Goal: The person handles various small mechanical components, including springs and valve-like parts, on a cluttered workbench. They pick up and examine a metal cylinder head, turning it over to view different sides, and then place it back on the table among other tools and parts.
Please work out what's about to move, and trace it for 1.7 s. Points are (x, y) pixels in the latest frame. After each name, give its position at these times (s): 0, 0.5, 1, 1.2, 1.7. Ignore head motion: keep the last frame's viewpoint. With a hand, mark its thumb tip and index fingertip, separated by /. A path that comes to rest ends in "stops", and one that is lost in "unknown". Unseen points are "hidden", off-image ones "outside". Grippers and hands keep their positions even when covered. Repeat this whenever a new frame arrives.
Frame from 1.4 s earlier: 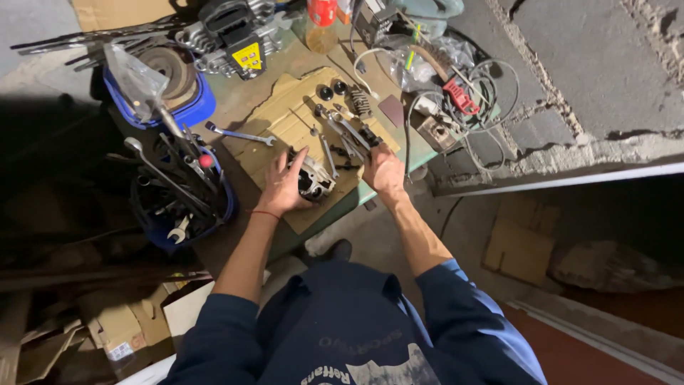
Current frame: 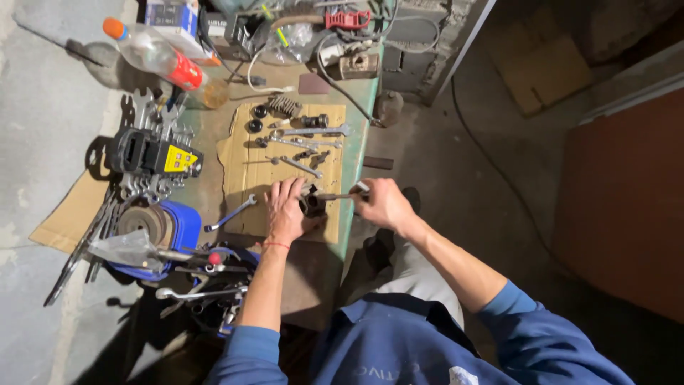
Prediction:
silver socket wrench: (344, 196) (324, 188) (313, 185) stops
right hand: (356, 195)/(355, 190) (330, 195)/(335, 193) (324, 194)/(328, 191) stops

